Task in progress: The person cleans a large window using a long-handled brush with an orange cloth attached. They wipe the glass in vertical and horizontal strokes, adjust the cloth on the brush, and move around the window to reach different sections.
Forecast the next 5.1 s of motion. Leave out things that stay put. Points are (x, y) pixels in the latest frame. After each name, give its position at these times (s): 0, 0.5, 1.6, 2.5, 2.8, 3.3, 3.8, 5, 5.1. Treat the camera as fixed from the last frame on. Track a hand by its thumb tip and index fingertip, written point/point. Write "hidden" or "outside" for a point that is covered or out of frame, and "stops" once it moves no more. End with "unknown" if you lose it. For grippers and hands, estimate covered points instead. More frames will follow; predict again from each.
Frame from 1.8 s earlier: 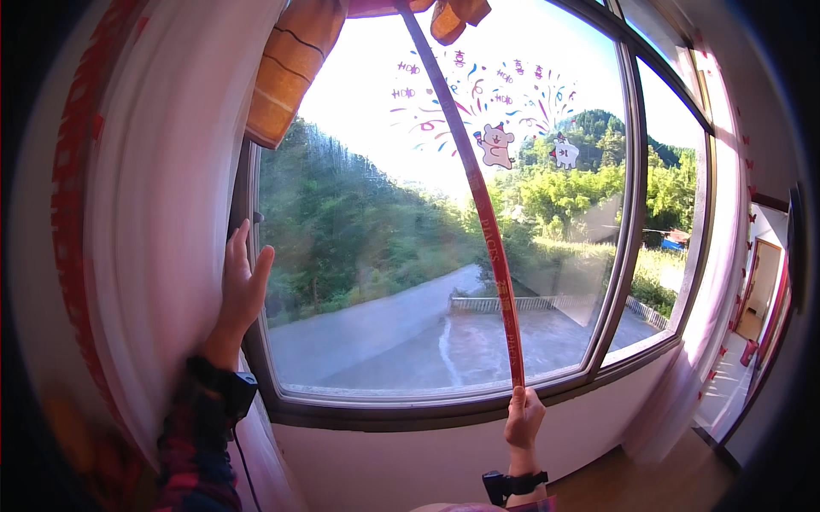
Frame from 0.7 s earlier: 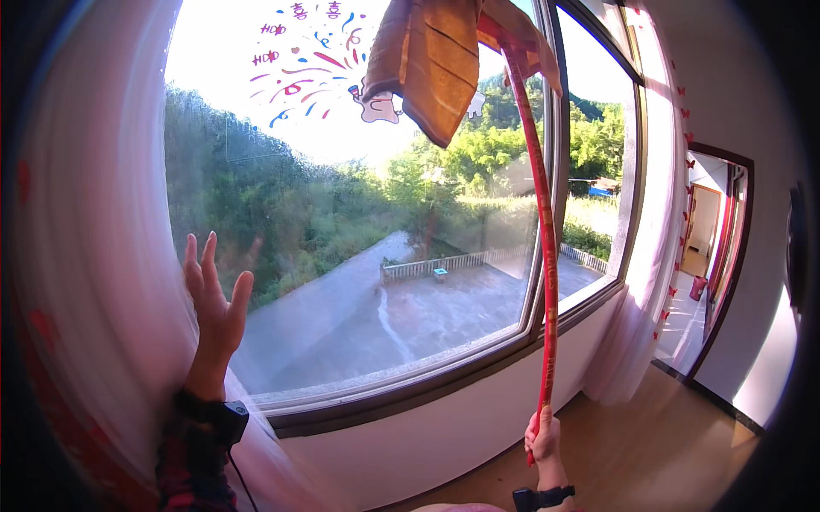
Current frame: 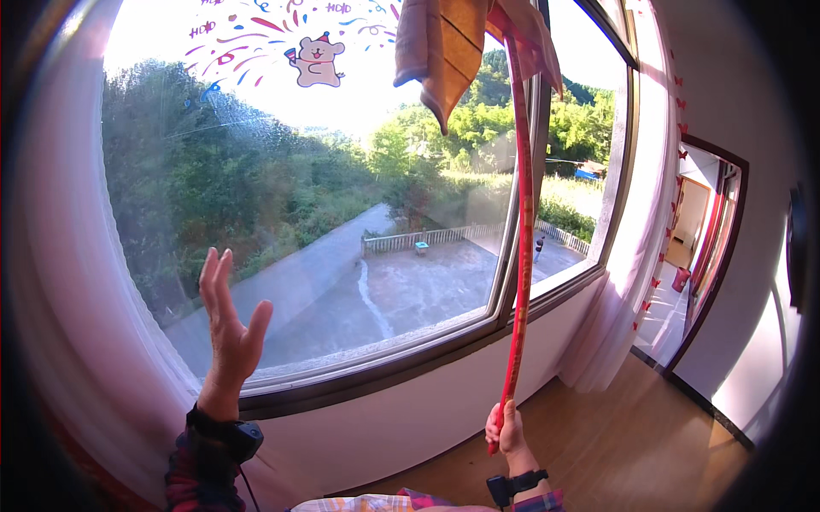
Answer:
red long-handled brush: (525, 218) (502, 298) (494, 389) (526, 302) (517, 366) (458, 301) (419, 337) (374, 382) (396, 393)
orange cloth: (455, 45) (444, 153) (426, 234) (410, 215) (439, 292) (332, 171) (279, 206) (228, 243) (261, 267)
left hand: (272, 301)/(234, 254) (503, 399)/(492, 379) (535, 462)/(525, 452) (573, 368)/(560, 361) (581, 445)/(576, 449) (537, 381)/(533, 380) (506, 401)/(494, 401) (470, 418)/(464, 418) (495, 427)/(492, 430)
right hand: (519, 402)/(498, 422) (490, 492)/(481, 499) outside (576, 451)/(573, 464) (563, 486)/(565, 497) (557, 445)/(558, 450) (534, 455)/(535, 459) (524, 461)/(530, 461) (542, 468)/(548, 468)

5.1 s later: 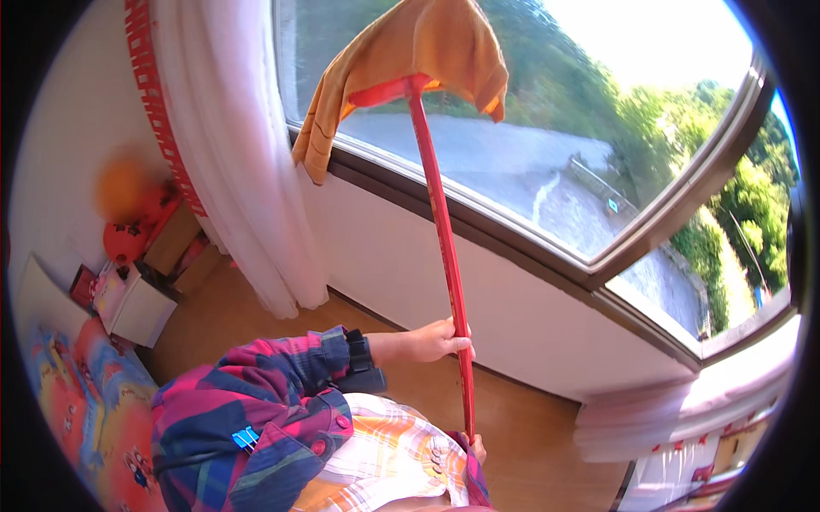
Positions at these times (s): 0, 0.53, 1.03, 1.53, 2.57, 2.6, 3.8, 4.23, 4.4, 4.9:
red long-handled brush: (446, 237) (532, 341) (562, 306) (620, 285) (539, 364) (536, 365) (521, 380) (509, 389) (520, 391) (561, 401)
orange cloth: (410, 54) (565, 183) (646, 147) (670, 157) (647, 326) (646, 326) (720, 393) (718, 408) (714, 411) (708, 385)
left hand: (471, 341)/(469, 343) (515, 449)/(509, 450) (565, 415)/(571, 410) (592, 351)/(591, 348) (537, 373)/(536, 375) (536, 371)/(535, 373) (497, 377)/(497, 377) (473, 383)/(473, 383) (483, 387)/(485, 386) (524, 401)/(523, 397)
right hand: (462, 432)/(465, 440) (461, 503)/(459, 509) (483, 458)/(480, 458) (523, 405)/(530, 397) (688, 354)/(694, 341) (689, 355)/(695, 342) unknown

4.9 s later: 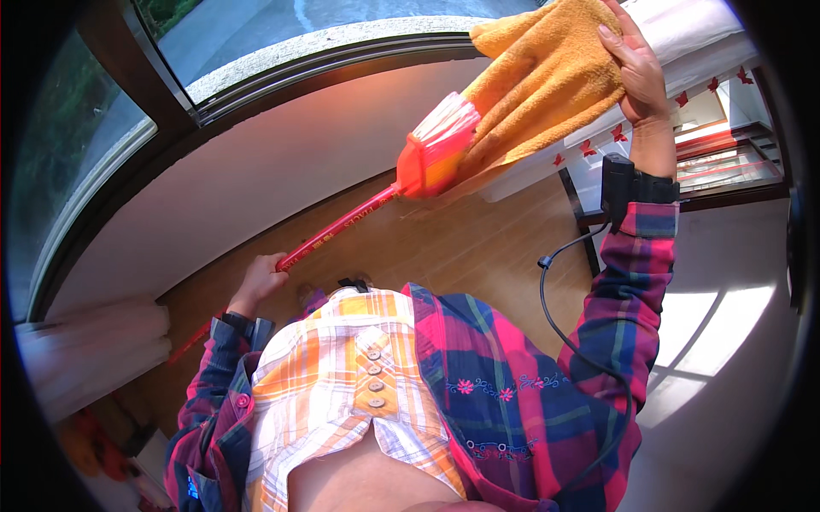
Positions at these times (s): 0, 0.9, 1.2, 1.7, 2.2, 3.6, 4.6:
red long-handled brush: (336, 228) (337, 201) (331, 160) (331, 183) (328, 174) (202, 288) (128, 446)
orange cloth: (545, 83) (433, 55) (444, 23) (412, 3) (366, 30) (91, 183) hidden
left hand: (285, 277)/(287, 269) (309, 254)/(307, 250) (298, 246)/(296, 244) (314, 239)/(311, 235) (306, 252)/(298, 259) (248, 308)/(247, 321) (168, 401)/(174, 398)
right hand: (600, 25)/outside (359, 101)/(281, 36) unknown

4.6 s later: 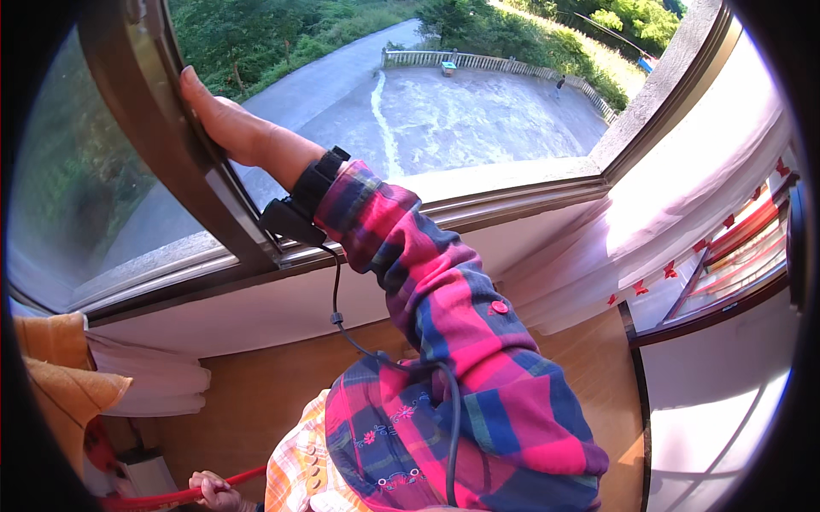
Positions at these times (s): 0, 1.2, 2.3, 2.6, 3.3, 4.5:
red long-handled brush: (154, 499) (225, 502) (190, 390) (252, 284) (595, 32) (688, 85)
orange cloth: (61, 384) (88, 365) (75, 202) outside hidden hidden
sliding window pane with white animal sticker: (90, 166) (455, 76) outside outside stops
left hand: (209, 485)/(214, 482) (285, 452)/(289, 460) (277, 414)/(276, 398) (382, 337)/(374, 353) (648, 136)/(635, 146) (370, 299)/(377, 292)
right hand: (191, 71)/(158, 119) (571, 101)/(597, 76) (599, 105)/(621, 92) (510, 250)/(521, 196) (513, 275)/(491, 253) (672, 165)/(646, 174)

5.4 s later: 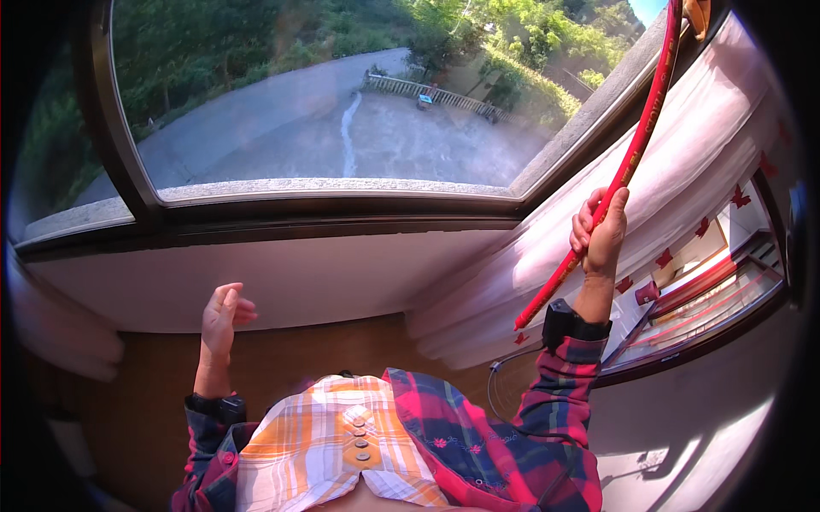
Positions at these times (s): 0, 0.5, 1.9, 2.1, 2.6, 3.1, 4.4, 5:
red long-handled brush: (643, 134) outside hidden outside (326, 165) (309, 102) (359, 226) (372, 102)
orange cloth: (697, 15) hidden hidden hidden outside hidden (313, 53) outside
left hand: (230, 289)/(242, 287) (219, 279)/(232, 281) (195, 391)/(208, 389) (161, 384)/(174, 382) (137, 387)/(150, 387) (158, 397)/(171, 395) (378, 301)/(355, 254) (387, 200)/(346, 152)
right hand: (630, 188)/(595, 201) (635, 92)/(595, 116) outside/(308, 12) (307, 99)/(316, 124) (313, 371)/(321, 372) (298, 307)/(300, 312) (386, 386)/(391, 387) (377, 334)/(381, 334)

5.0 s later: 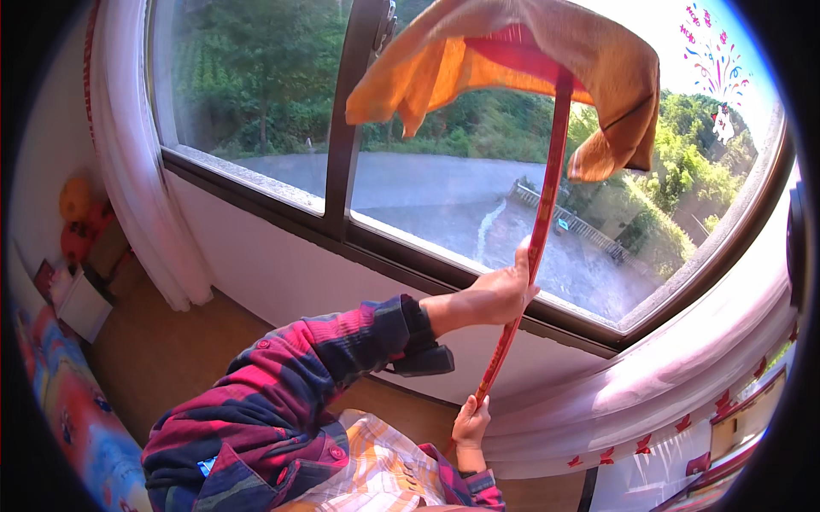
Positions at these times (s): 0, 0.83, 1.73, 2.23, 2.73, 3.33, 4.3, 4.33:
red long-handled brush: (543, 218) (549, 184) (513, 354) (535, 251) (466, 344) (530, 331) (548, 391) (563, 380)
orange cloth: (525, 51) (483, 23) (515, 248) (512, 99) (470, 211) (547, 189) (589, 265) (601, 256)
left hand: (536, 291)/(518, 248) (544, 247)/(533, 225) (495, 419)/(487, 397) (527, 326)/(523, 306) (473, 396)/(469, 375) (524, 386)/(515, 354) (520, 431)/(516, 414) (534, 423)/(530, 405)
right hand: (472, 398)/(472, 401) (505, 379)/(507, 386) unknown

